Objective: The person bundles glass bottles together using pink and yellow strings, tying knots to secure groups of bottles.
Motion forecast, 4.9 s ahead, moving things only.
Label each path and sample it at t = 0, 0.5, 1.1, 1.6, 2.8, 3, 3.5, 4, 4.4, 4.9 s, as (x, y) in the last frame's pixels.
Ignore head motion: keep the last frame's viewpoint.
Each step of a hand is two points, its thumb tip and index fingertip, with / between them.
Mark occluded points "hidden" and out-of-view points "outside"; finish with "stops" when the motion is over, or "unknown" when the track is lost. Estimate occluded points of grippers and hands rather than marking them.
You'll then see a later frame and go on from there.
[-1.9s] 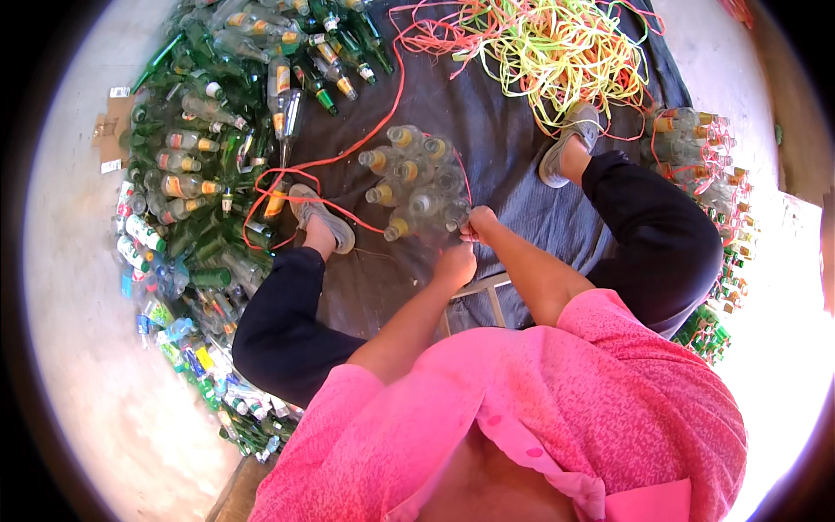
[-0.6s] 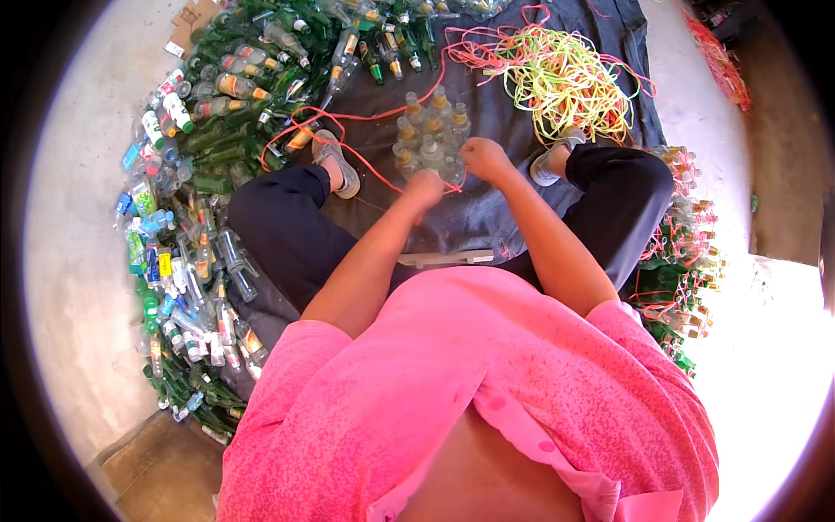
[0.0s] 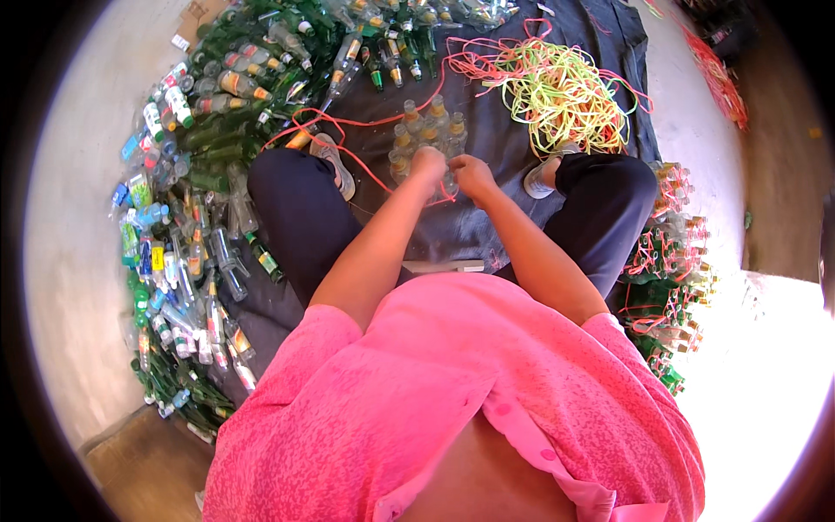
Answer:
long pink string: (386, 189) (419, 206) (405, 217) (434, 186) (389, 163) (387, 150) (400, 124) (408, 109) (420, 97) (414, 106)
left hand: (438, 156)/(440, 158) (469, 185)/(468, 182) (454, 198)/(455, 196) (414, 190)/(415, 188) (365, 151)/(364, 151) (369, 140)/(364, 137) (396, 121)/(391, 126) (411, 102)/(407, 102) (458, 105)/(455, 107) (470, 137)/(468, 138)
right hand: (459, 172)/(452, 166) (471, 163)/(467, 165) (452, 176)/(456, 170) (461, 168)/(464, 165) (465, 80)/(463, 78) (471, 25)/(466, 26) (460, 29)/(462, 28) (474, 45)/(478, 44) (486, 50)/(487, 51) (476, 70)/(477, 72)

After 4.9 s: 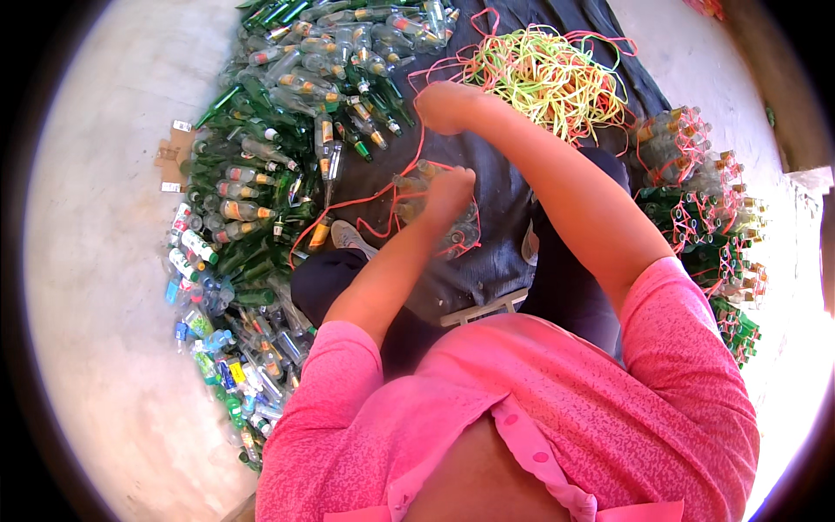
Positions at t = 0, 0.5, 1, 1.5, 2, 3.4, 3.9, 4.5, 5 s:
long pink string: (398, 183) (403, 204) (419, 197) (478, 251) (475, 249) (453, 285) (460, 279) (418, 267) (426, 265)
left hand: (466, 183)/(464, 185) (467, 215)/(465, 214) (390, 211)/(391, 206) (463, 288)/(464, 279) (460, 241)/(451, 229) (440, 252)/(434, 246) (442, 254)/(433, 249) (447, 255)/(443, 249) (455, 251)/(450, 238)
right hand: (436, 124)/(439, 123) (463, 195)/(466, 192) (453, 190)/(466, 198) (476, 207)/(475, 210) (479, 210)/(479, 209) (460, 246)/(463, 244) (466, 247)/(469, 243) (467, 261)/(469, 256) (466, 264)/(470, 260)

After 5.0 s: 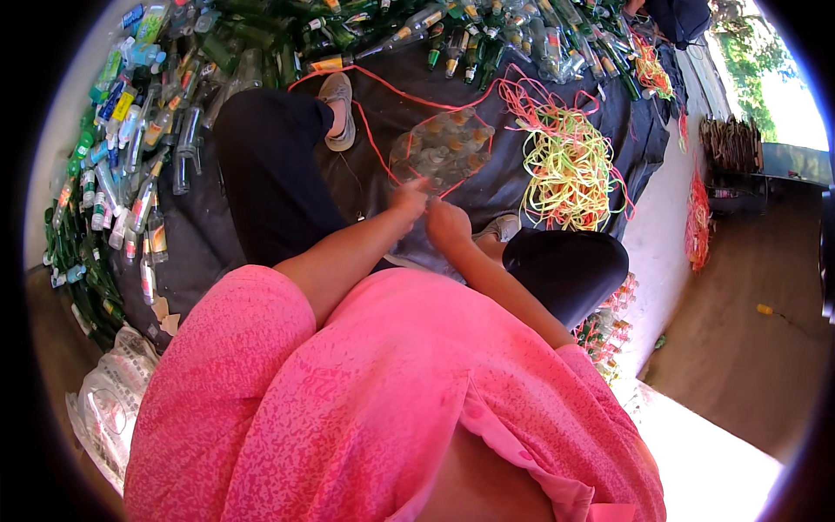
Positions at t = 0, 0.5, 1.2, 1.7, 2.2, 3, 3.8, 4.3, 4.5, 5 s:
long pink string: (395, 180) (393, 184) (393, 179) (394, 180) (396, 180) (401, 188) (392, 181) (420, 208) (422, 216) (415, 200)
left hand: (426, 194)/(429, 182) (429, 192)/(435, 185) (437, 195)/(436, 189) (435, 197)/(439, 187) (440, 178)/(446, 184) (444, 181)/(445, 187) (433, 182)/(435, 186) (421, 195)/(409, 197) (421, 212)/(406, 205) (396, 206)/(395, 202)
right hand: (433, 211)/(436, 211) (426, 202)/(427, 204) (423, 189)/(428, 185) (436, 177)/(442, 176) (441, 185)/(450, 179) (450, 182)/(457, 187) (440, 202)/(439, 200) (440, 198)/(440, 190) (443, 180)/(442, 184) (429, 191)/(435, 191)

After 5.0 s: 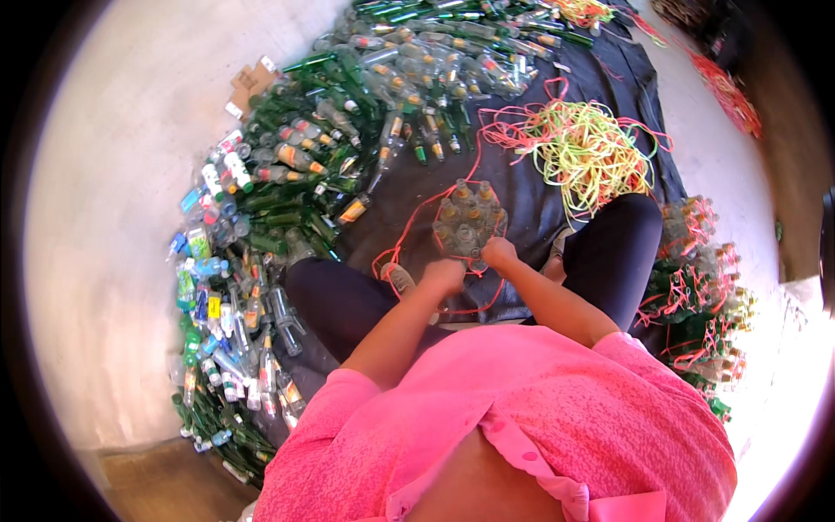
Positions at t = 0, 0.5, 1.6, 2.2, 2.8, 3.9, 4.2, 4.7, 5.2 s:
long pink string: (472, 271) (479, 271) (482, 271) (477, 272) (478, 271) (471, 245) stops
left hand: (455, 285)/(454, 283) (479, 250)/(478, 247) (481, 251)/(481, 248) (482, 253)/(483, 251) (470, 253)/(470, 250) (454, 233)/(451, 235) (452, 230)/(449, 229) (454, 222)/(454, 221) (457, 220)/(460, 219)

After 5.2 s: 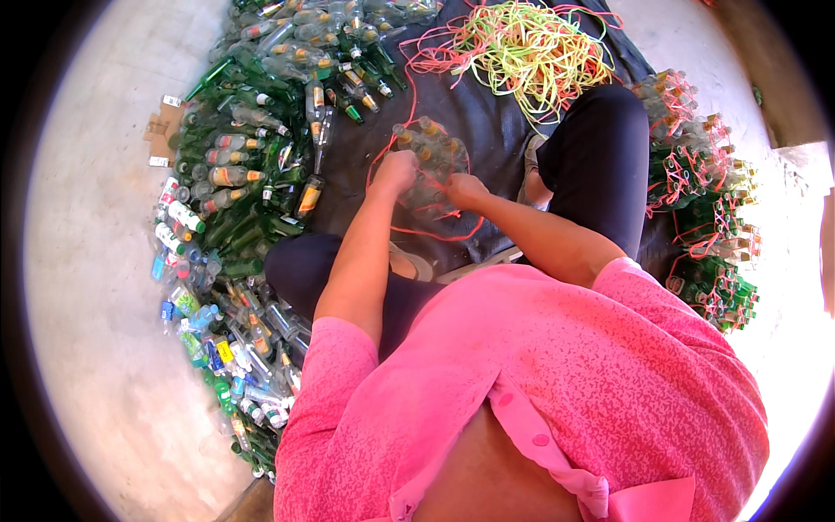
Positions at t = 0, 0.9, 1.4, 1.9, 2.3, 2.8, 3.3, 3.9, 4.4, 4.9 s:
long pink string: (434, 183) (448, 190) (440, 195) (438, 197) (449, 193) (458, 207) (460, 207) (473, 209) (481, 202) (487, 196)
left hand: (411, 169)/(414, 167) (452, 195)/(435, 189) (429, 199)/(409, 179) (426, 202)/(415, 181) (435, 195)/(435, 194) (441, 200)/(444, 196) (442, 195)/(442, 194) (444, 186)/(445, 187) (448, 181)/(449, 182) (454, 177)/(455, 178)
right hand: (445, 189)/(449, 191) (454, 189)/(458, 190) (456, 198)/(460, 197) (452, 198)/(451, 197) (466, 198)/(457, 196) (456, 196)/(456, 202) (450, 183)/(450, 184) (450, 167)/(458, 167) (457, 162)/(468, 161) (462, 158)/(471, 155)

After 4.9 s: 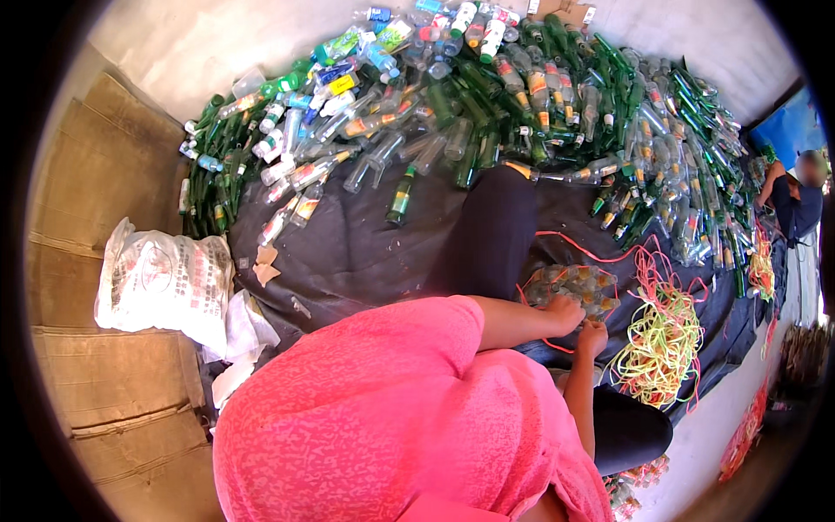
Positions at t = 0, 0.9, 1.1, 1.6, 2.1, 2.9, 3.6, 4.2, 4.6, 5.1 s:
long pink string: (558, 347) (551, 351) (548, 352) (548, 354) (545, 354) (536, 337) (532, 322) (534, 320) (535, 315) (559, 303)
left hand: (574, 318)/(571, 318) (582, 328)/(578, 324) (582, 326)/(578, 324) (578, 330)/(576, 326) (578, 328)/(575, 326) (574, 323)/(573, 322) (569, 313)/(565, 312) (576, 313)/(575, 308) (567, 306)/(567, 299) (567, 293)/(563, 287)
right hand: (585, 319)/(588, 326) (584, 328)/(579, 327) (580, 327)/(575, 325) (578, 331)/(575, 330) (577, 329)/(575, 330) (569, 319)/(568, 326) (575, 316)/(575, 321) (578, 316)/(576, 315) stops

